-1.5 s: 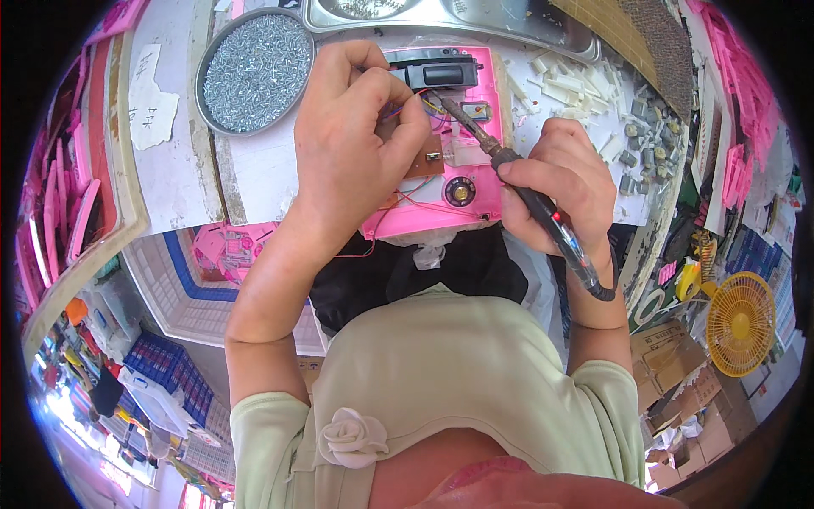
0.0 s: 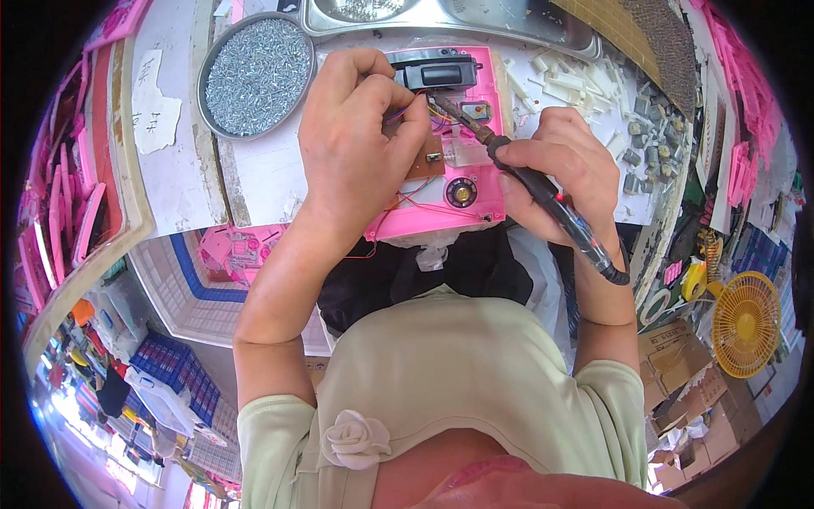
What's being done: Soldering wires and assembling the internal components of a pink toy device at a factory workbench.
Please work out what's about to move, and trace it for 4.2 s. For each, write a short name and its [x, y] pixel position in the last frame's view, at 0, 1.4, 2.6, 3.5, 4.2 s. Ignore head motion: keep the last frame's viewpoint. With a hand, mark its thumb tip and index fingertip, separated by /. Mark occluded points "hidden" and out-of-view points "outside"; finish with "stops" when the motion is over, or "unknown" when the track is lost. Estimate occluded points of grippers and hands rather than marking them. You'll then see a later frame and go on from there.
black soldering iron: [528, 178] [603, 183] [569, 242] [586, 238] [579, 241]
pink toy housing with electronics: [435, 150] [425, 136] stops
left hand: [416, 105]/[403, 103] [457, 153]/[463, 142] [447, 175]/[453, 166] stops
right hand: [501, 167]/[504, 151] [574, 188]/[600, 160] [549, 241]/[553, 222] [573, 241]/[580, 216] [564, 241]/[573, 221]

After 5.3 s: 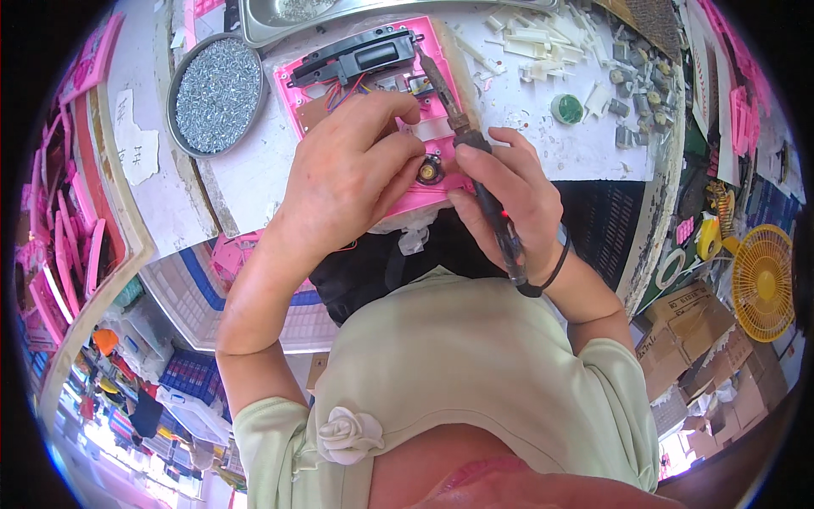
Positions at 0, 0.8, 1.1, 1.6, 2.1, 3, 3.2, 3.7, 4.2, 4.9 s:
black soldering iron: [477, 168] [562, 202] [553, 211] [549, 208] [636, 207] [716, 228] [726, 232] stops
left hand: [414, 161]/[413, 144] [412, 161]/[420, 150] [410, 161]/[420, 148] [411, 162]/[421, 149] [412, 162]/[412, 151] [396, 155]/[404, 132] [357, 138]/[366, 123] [356, 168]/[362, 156] [389, 170]/[409, 145] [404, 125]/[419, 95]
right hand: [451, 189]/[453, 149] [539, 205]/[544, 173] [533, 215]/[522, 192] [526, 209]/[511, 188] [627, 215]/[633, 174] [711, 247]/[705, 236] [545, 219]/[562, 201] [434, 175]/[447, 169] [440, 180]/[431, 164] [442, 86]/[465, 71]

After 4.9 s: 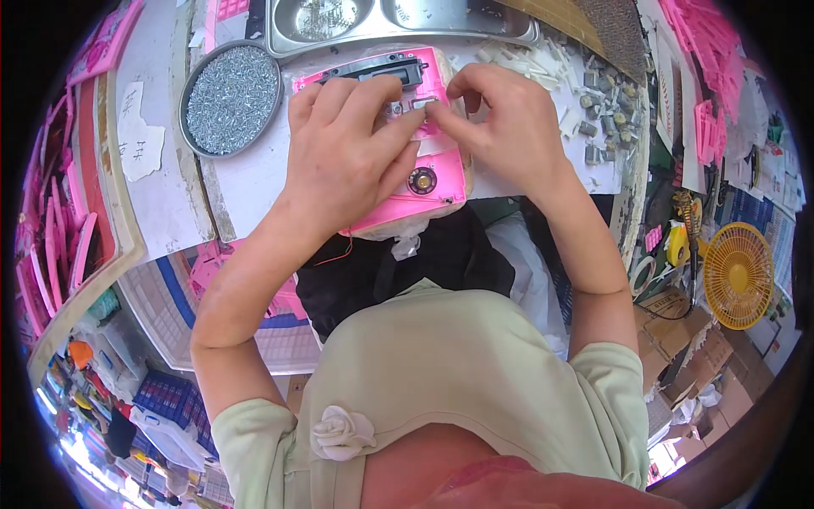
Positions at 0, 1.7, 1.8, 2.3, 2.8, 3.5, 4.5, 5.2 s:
pink plastic back cover: hidden hidden hidden hidden hidden [722, 82] [383, 131] [382, 138]
left hand: [403, 142]/[419, 115] [405, 109]/[401, 93] [413, 101]/[404, 93] [404, 106]/[407, 93] [426, 97]/[435, 83] [391, 112]/[392, 102] [340, 171]/[314, 110] [323, 191]/[313, 151]
right hand: [437, 109]/[456, 97] [438, 106]/[449, 105] [435, 112]/[446, 105] [429, 109]/[442, 104] [691, 59]/[695, 60] [741, 132]/[748, 124] [448, 178]/[446, 124] [444, 175]/[427, 130]

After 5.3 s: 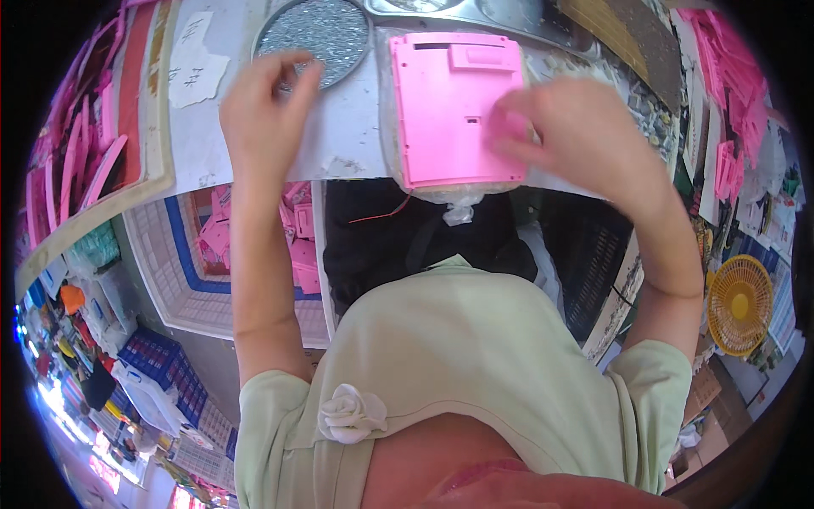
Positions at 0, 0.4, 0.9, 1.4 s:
left hand: [317, 71]/[311, 52] [290, 52]/[284, 56] [346, 69]/[336, 70] [357, 88]/[360, 89]
right hand: [509, 135]/[503, 105] [326, 22]/[334, 21] outside [511, 40]/[512, 34]

